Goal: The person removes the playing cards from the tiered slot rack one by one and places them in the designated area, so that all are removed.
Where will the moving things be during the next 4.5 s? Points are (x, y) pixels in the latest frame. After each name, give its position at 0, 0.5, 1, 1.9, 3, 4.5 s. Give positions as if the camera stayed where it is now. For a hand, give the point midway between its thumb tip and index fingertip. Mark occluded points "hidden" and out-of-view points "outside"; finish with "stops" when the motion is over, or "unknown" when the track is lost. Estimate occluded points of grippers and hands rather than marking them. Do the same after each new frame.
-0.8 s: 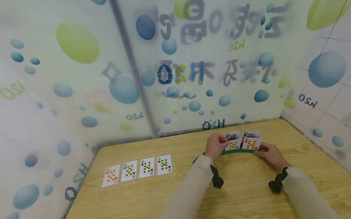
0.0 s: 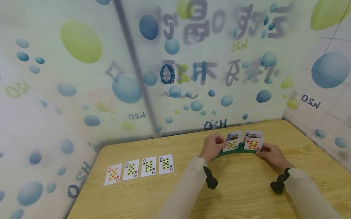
eight of spades card: (231, 145) (226, 147) (215, 147) (177, 154) (135, 167) (107, 197)
left hand: (224, 144) (219, 144) (208, 144) (170, 144) (127, 158) (99, 187)

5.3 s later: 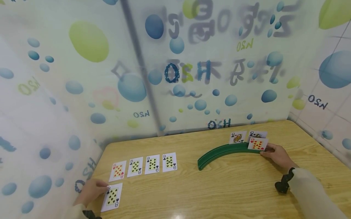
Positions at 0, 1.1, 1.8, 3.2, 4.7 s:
left hand: (105, 189) (114, 175) (147, 157) (218, 135) (229, 135)

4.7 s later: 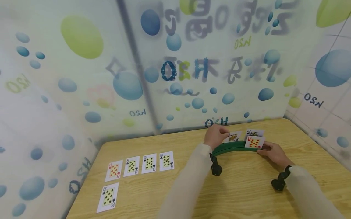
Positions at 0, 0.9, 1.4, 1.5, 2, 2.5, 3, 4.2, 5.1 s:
queen of clubs card: (233, 137) (209, 136) (186, 139) (182, 140) (163, 153) (148, 164) (138, 178) (128, 192) (128, 191)
left hand: (227, 134) (201, 130) (178, 132) (174, 133) (156, 145) (140, 155) (130, 168) (121, 182) (121, 182)

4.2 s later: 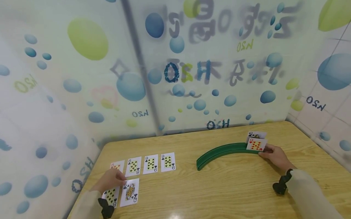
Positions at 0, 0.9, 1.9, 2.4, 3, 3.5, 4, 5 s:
left hand: (122, 182) (122, 182) (127, 176) (148, 164) (174, 161) (193, 158) (211, 152) (235, 140)

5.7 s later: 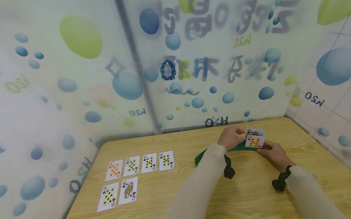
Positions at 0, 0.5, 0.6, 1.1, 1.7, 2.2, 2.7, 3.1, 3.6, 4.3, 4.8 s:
nine of hearts card: (254, 142) (254, 142) (254, 142) (255, 142) (256, 144) (254, 143) (248, 143) (240, 144) (222, 145) (194, 153) (182, 157)
left hand: (242, 135) (246, 135) (246, 135) (249, 137) (248, 140) (245, 141) (238, 139) (230, 139) (211, 139) (184, 146) (171, 150)

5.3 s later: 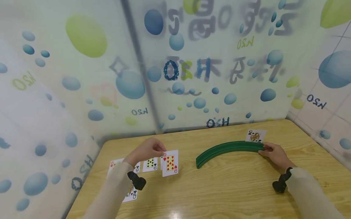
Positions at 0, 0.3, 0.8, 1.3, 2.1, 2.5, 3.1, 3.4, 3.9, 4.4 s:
nine of hearts card: (170, 163) (162, 166) (153, 172) (150, 179) (149, 185) stops
left hand: (161, 153) (154, 156) (144, 162) (141, 168) (140, 175) (141, 176) (141, 177) (141, 177) (141, 177) (143, 170)

